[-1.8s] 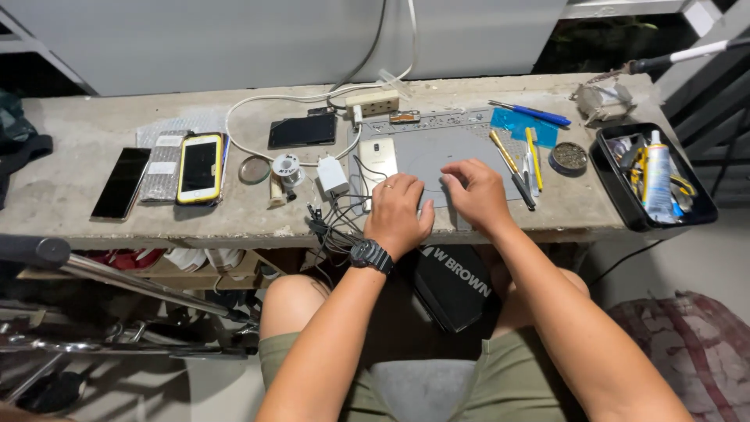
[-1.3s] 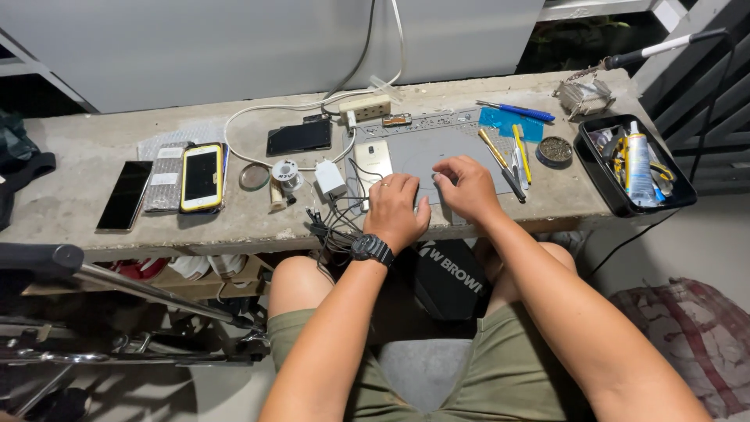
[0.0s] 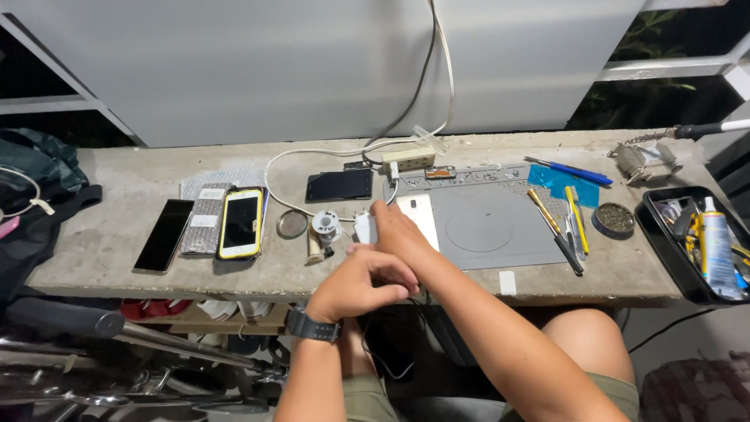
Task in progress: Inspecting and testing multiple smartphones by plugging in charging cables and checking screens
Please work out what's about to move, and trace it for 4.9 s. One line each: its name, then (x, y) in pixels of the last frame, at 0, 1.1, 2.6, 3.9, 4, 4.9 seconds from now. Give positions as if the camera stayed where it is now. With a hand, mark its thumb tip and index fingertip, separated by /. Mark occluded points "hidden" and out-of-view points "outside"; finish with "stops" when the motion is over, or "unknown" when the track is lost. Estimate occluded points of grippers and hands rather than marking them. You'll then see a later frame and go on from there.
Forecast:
white USB charger adapter: (364, 227) (418, 170) (402, 158) (377, 159) (377, 158) (376, 166)
black multi-head charging cable: hidden (435, 258) (431, 265) (425, 270) (425, 269) (435, 285)
beige power strip: (409, 158) (404, 145) (401, 137) (373, 141) (374, 140) (367, 149)
left hand: (407, 292)/(418, 282) (399, 165)/(392, 138) (393, 159)/(389, 132) (354, 156)/(359, 125) (352, 157)/(358, 124) (417, 325)/(416, 326)
right hand: (355, 251)/(373, 217) (419, 162)/(422, 166) (397, 157)/(405, 154) (378, 170)/(390, 155) (380, 168)/(392, 154) (465, 281)/(458, 273)

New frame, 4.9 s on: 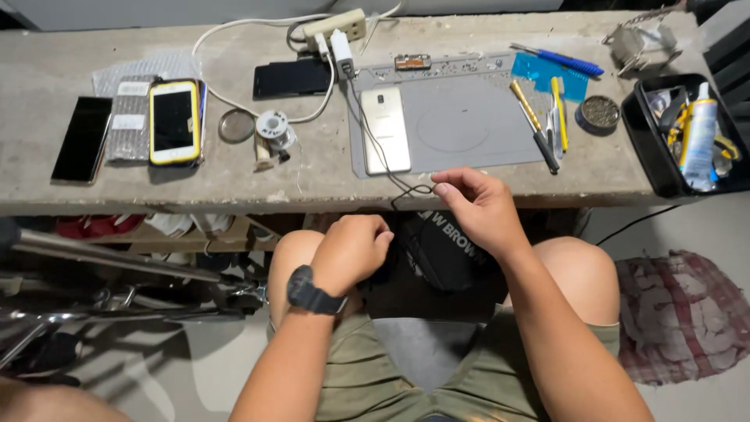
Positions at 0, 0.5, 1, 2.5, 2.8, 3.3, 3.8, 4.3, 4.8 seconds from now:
black multi-head charging cable: (408, 190) (409, 181) (383, 261) (332, 334) (394, 317) (408, 268) (393, 253) (412, 163) (448, 144)
left hand: (389, 232)/(387, 234) (411, 217)/(413, 221) (371, 278)/(404, 278) (254, 325)/(243, 322) (309, 329)/(265, 330) (410, 267)/(410, 251) (370, 247)/(407, 261) (429, 195)/(423, 160) (414, 185)/(418, 167)
right hand: (440, 185)/(433, 176) (411, 256)/(412, 231) (375, 311)/(374, 270) (471, 322)/(456, 299) (459, 284)/(447, 264) (420, 267)/(401, 256) (423, 232)/(416, 232) (435, 192)/(433, 176) (461, 166)/(491, 106)

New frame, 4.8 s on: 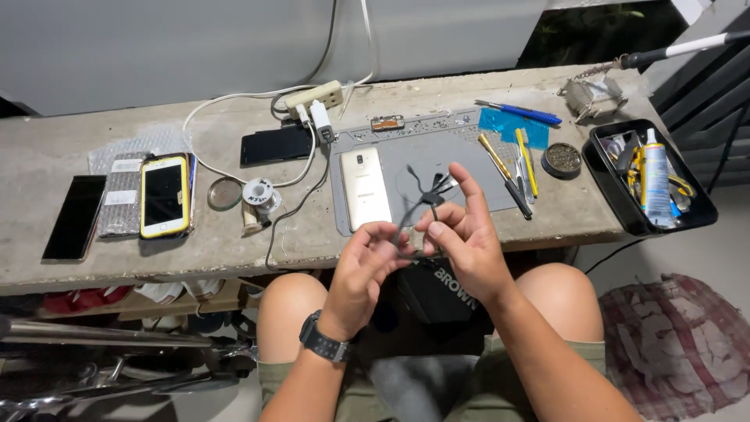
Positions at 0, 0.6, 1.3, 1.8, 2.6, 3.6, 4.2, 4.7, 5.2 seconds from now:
black multi-head charging cable: (420, 205) (411, 233) (398, 241) (368, 251) (383, 259) (397, 263) (404, 275) (405, 252) (402, 249)
left hand: (390, 247)/(394, 227) (408, 244)/(393, 228) (388, 236)/(387, 218) (340, 217)/(345, 218) (372, 236)/(380, 235) (378, 238)/(374, 227) (400, 246)/(406, 230) (409, 266)/(417, 252) (352, 208)/(342, 192)
right hand: (433, 225)/(455, 169) (419, 241)/(405, 229) (401, 258)/(397, 252) (392, 280)/(395, 278) (378, 286)/(384, 262) (415, 279)/(411, 276) (424, 254)/(426, 233) (392, 269)/(392, 260) (390, 197)/(393, 187)

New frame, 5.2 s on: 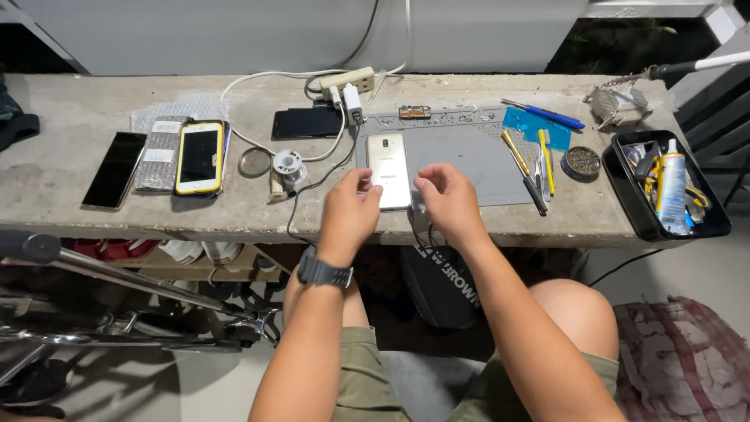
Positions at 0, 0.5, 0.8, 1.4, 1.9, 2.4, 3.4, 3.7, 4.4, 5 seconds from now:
gold Samsung smartphone: (389, 171) (390, 168) (391, 167) (412, 162) (379, 177) (375, 184) (365, 175) (359, 172) (356, 169) (362, 169)
black multi-head charging cable: (422, 234) (419, 233) (420, 231) (427, 229) (428, 233) (416, 226) (405, 225) (401, 220) (407, 223) (411, 223)
left hand: (379, 188)/(370, 173) (385, 174)/(367, 174) (383, 170)/(365, 178) (411, 169)/(414, 168) (359, 148)/(370, 152) (357, 157)/(365, 173) (341, 150)/(354, 138) (336, 148)/(344, 124) (340, 143)/(354, 131) (354, 143)/(365, 143)
right hand: (417, 182)/(420, 174) (408, 189)/(416, 174) (410, 190)/(417, 176) (441, 185)/(437, 171) (444, 215)/(434, 174) (408, 212)/(413, 198) (400, 226)/(407, 219) (402, 224)/(403, 219) (408, 225)/(404, 224) (413, 225)/(409, 227)

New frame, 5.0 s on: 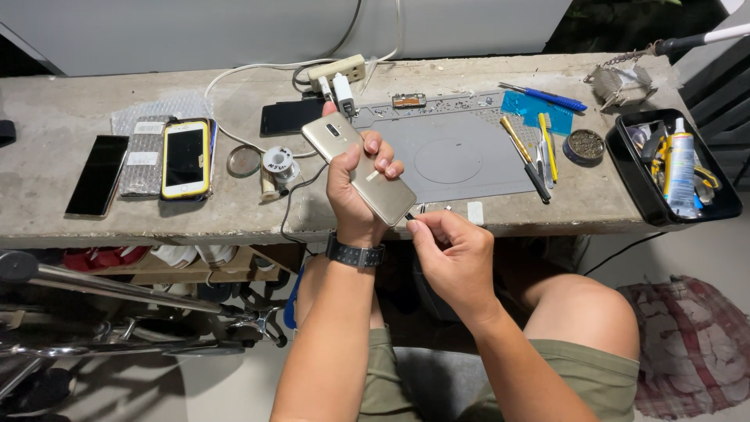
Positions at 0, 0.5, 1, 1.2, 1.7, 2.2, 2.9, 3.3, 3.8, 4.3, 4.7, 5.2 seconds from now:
gold Samsung smartphone: (359, 169) (372, 172) (431, 161) (424, 165) (421, 169) (436, 175) (450, 191) (453, 191) (452, 201) (432, 193) (419, 192) (425, 190)
black multi-head charging cable: (411, 220) (421, 223) (427, 239) (430, 240) (426, 238) (431, 242) (434, 257) (290, 198) stops
left hand: (348, 141)/(360, 140) (365, 130)/(372, 130) (426, 150)/(376, 109) (392, 147)/(402, 136) (395, 144)/(405, 136) (412, 148)/(427, 141) (428, 158)/(445, 152) (432, 157)/(449, 162) (419, 157)/(433, 186) (397, 151)/(424, 171) (379, 146)/(400, 175) (387, 147)/(401, 173)
right hand: (414, 222)/(410, 225) (419, 227)/(418, 209) (454, 212)/(454, 195) (448, 216)/(445, 200) (450, 210)/(442, 203) (453, 184)/(451, 179) (528, 123)/(521, 115) (473, 177)/(476, 160) (503, 158)/(492, 206) (458, 183)/(446, 185) (444, 241)/(439, 207) (455, 232)/(450, 214)

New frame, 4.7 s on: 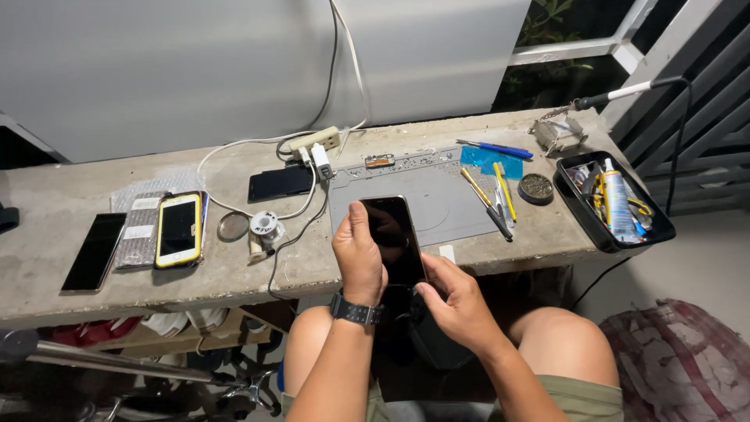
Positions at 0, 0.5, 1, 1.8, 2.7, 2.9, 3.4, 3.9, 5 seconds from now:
gold Samsung smartphone: (393, 241) (399, 239) (406, 239) (395, 241) (417, 250) (414, 249) (412, 247) (407, 246) (420, 249)
left hand: (353, 204)/(374, 228) (362, 204)/(377, 226) (369, 212)/(386, 215) (355, 213)/(374, 218) (380, 207)/(390, 239) (375, 208)/(388, 237) (373, 208)/(389, 231) (368, 207)/(386, 227) (386, 209)/(400, 230)
right hand: (420, 285)/(412, 253) (429, 275)/(423, 259) (426, 224)/(434, 254) (425, 261)/(417, 250) (438, 252)/(438, 257) (438, 253)/(438, 257) (436, 256)/(434, 255) (424, 262)/(413, 243) (430, 259)/(425, 258)

